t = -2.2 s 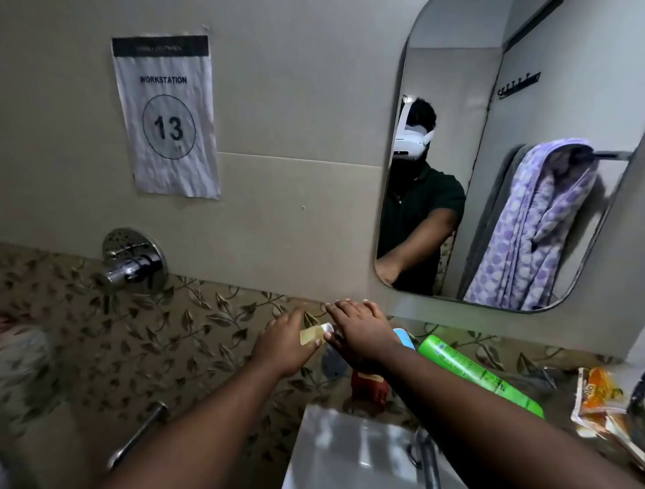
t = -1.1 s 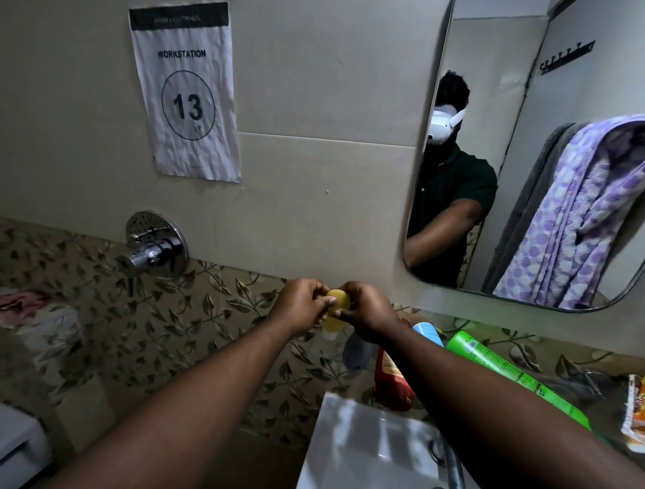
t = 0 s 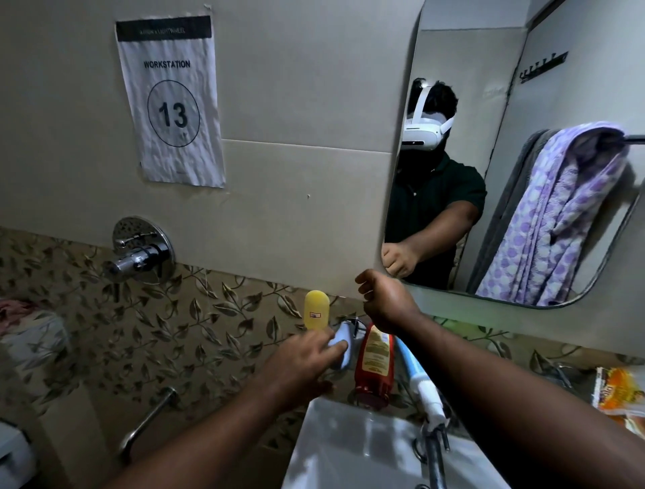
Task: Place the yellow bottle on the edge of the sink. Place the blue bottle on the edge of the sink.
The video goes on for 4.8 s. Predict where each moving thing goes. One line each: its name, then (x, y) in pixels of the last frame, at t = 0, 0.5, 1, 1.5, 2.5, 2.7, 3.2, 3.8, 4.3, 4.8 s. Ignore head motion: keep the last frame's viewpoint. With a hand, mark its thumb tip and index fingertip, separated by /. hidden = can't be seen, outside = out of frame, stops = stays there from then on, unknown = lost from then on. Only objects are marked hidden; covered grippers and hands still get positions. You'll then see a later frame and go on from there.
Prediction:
small yellow bottle: (316, 312) (316, 312) (316, 312) (318, 312) (341, 317) stops
small grey-blue bottle: (342, 344) (353, 330) (349, 323) (346, 320) (359, 325) stops
red bottle: (375, 365) (375, 365) (375, 365) (375, 365) (384, 349) (390, 354) (404, 319) (401, 316) (401, 315) (409, 315)
left hand: (327, 398)/(339, 348) (334, 343)/(341, 329) (327, 298)/(324, 269) (318, 318)/(316, 300) (376, 399)/(393, 371) (385, 388)/(386, 372) (386, 305)/(400, 284) (389, 287)/(400, 262) (386, 292)/(399, 264) (387, 293)/(398, 266)
right hand: (375, 305)/(358, 281) (362, 329)/(348, 308) (346, 328)/(352, 316) (344, 325)/(351, 310) (407, 313)/(401, 288) (406, 316)/(401, 295) (399, 337)/(387, 305) (384, 320)/(381, 297) (389, 326)/(385, 299) (389, 328)/(386, 301)

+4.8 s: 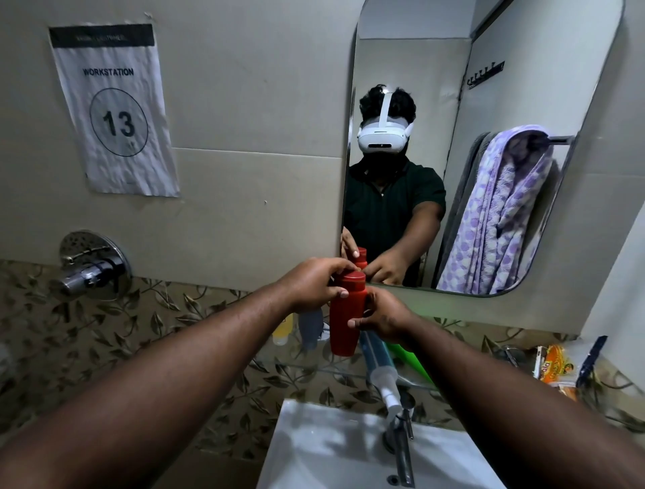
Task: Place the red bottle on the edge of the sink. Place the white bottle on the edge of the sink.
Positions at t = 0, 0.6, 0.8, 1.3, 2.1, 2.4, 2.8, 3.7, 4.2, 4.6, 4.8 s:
red bottle: (347, 314) (358, 322) stops
light blue bottle with white pump: (380, 366) (380, 366) (393, 345) (395, 343) (412, 324) (397, 334) (397, 331) (391, 326) stops
green pump bottle: (409, 361) (409, 361) (409, 361) (409, 361) (409, 361) (409, 361) (409, 361) (409, 361) (470, 378) stops
left hand: (346, 293)/(356, 266) (366, 404)/(412, 384) (380, 398)/(409, 387) (387, 379)/(399, 376) (392, 320)/(399, 313) (393, 299)/(404, 276) (396, 281)/(406, 270) (388, 281)/(400, 269) (388, 283)/(402, 272) (392, 291)/(403, 274) (392, 290)/(401, 275)
right hand: (351, 327)/(348, 301) (416, 298)/(406, 279) (427, 300)/(416, 278) (427, 323)/(410, 307) (391, 346)/(386, 307) (382, 334)/(381, 305) (380, 331)/(381, 307) (382, 332)/(386, 297) (429, 387)/(437, 343) (439, 392)/(445, 351) (437, 393)/(445, 353)

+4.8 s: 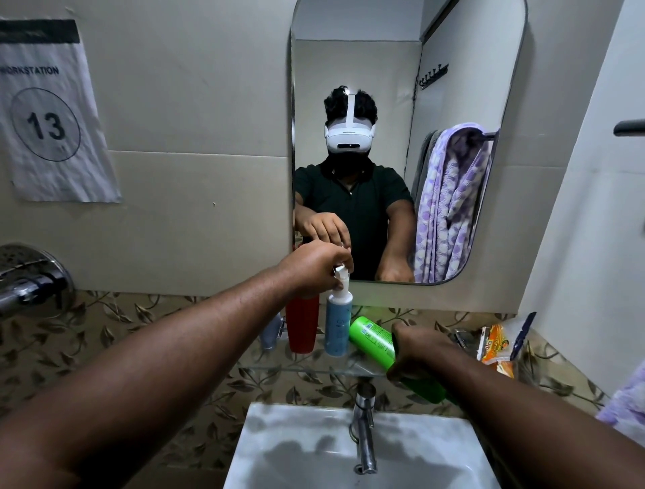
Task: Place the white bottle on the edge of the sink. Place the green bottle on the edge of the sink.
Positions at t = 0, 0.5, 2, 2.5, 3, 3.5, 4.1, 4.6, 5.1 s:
green pump bottle: (398, 359) (405, 357) (409, 318) (404, 309) (408, 310) (413, 312) (411, 314) (407, 315) (405, 314)
left hand: (342, 284)/(351, 269) (345, 291)/(358, 248) (392, 339)/(393, 319) (399, 329)/(392, 310) (402, 342)/(400, 307) (410, 276)/(401, 255) (417, 240)/(417, 237) (429, 237)/(408, 235) (414, 235)/(400, 239)
right hand: (390, 380)/(398, 341) (393, 377)/(405, 345) (425, 318)/(414, 333) (400, 303)/(395, 303) (383, 334)/(400, 308) (387, 333)/(409, 301) (382, 331)/(403, 297) (391, 318)/(399, 297) (378, 326)/(396, 294)

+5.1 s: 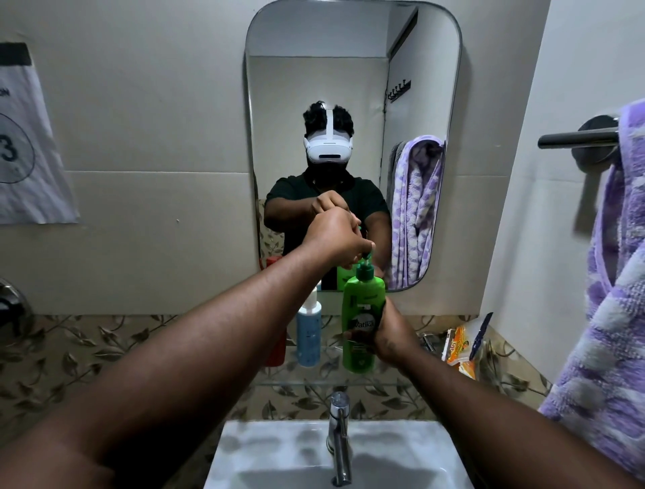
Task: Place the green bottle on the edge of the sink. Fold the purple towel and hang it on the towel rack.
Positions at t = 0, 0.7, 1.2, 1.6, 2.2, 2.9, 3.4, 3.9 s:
green pump bottle: (363, 321) (357, 318) (355, 315) (354, 314) (353, 314) (341, 323) stops
left hand: (371, 244)/(358, 248) (367, 241)/(354, 243) (362, 238)/(351, 243) (354, 235)/(347, 245) (345, 231)/(338, 234) (513, 336)/(520, 329) outside unknown
right hand: (343, 334)/(361, 301) (344, 323)/(360, 301) (333, 330)/(359, 299) (332, 329)/(357, 298) (341, 355)/(378, 304) (478, 370)/(479, 367) outside unknown

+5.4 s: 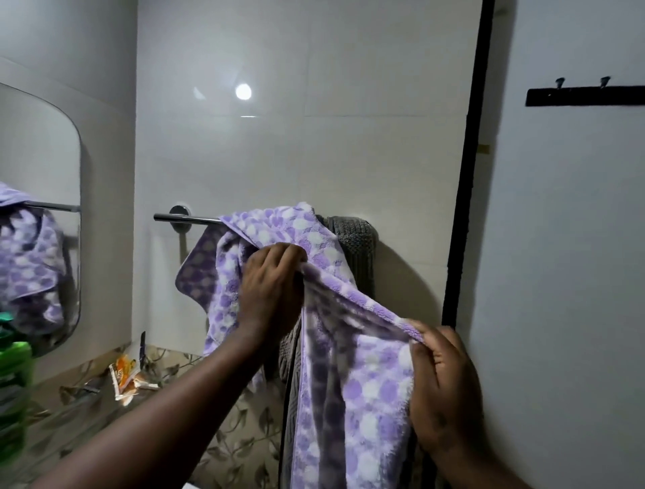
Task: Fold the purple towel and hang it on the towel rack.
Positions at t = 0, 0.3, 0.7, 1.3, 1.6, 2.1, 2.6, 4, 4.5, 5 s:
purple dotted towel: (317, 338) (338, 349) (358, 352) (350, 353) (354, 352) (349, 345) (391, 360) (429, 414) (405, 422) (410, 424)
left hand: (292, 278)/(299, 263) (357, 308)/(355, 311) (363, 305)/(347, 303) (428, 313)/(404, 310) (410, 323)/(395, 305) (422, 333)/(421, 310) (359, 348)/(369, 327) (399, 324)/(387, 350) (420, 338)/(400, 346) (424, 348)/(404, 328)
right hand: (419, 341)/(399, 324) (453, 334)/(439, 324) (503, 347)/(483, 340) (401, 352)/(394, 318) (450, 316)/(445, 311) (408, 350)/(393, 303) (508, 313)/(505, 321) (480, 333)/(482, 346) (444, 346)/(452, 356) (459, 335)/(452, 333)

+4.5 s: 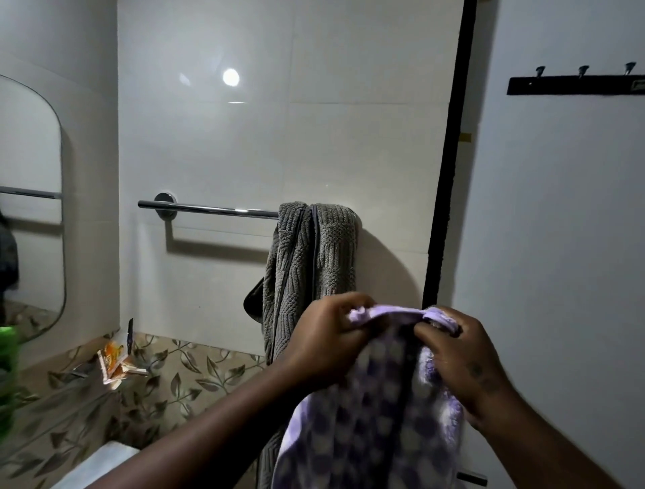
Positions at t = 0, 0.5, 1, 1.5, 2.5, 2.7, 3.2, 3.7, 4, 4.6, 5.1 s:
purple dotted towel: (378, 398) (383, 399) (372, 393) (372, 382) (375, 382) (368, 387) (358, 389) (345, 396) (350, 390) (341, 396) (340, 396)
left hand: (391, 318)/(372, 327) (394, 328)/(378, 310) (339, 329)/(356, 319) (344, 299)/(327, 312) (358, 324)/(337, 326) (399, 326)/(371, 327) (363, 300)/(364, 300) (384, 346)/(373, 324) (364, 305)/(357, 293) (373, 296)/(349, 301) (361, 311)/(344, 309)
right hand: (414, 326)/(421, 336) (429, 315)/(423, 314) (456, 303)/(456, 306) (455, 303)/(459, 312) (427, 293)/(431, 299) (387, 315)/(395, 319) (386, 328)/(388, 319) (385, 307)/(381, 322) (382, 333)/(387, 339) (367, 331)/(379, 334) (363, 306)/(384, 318)

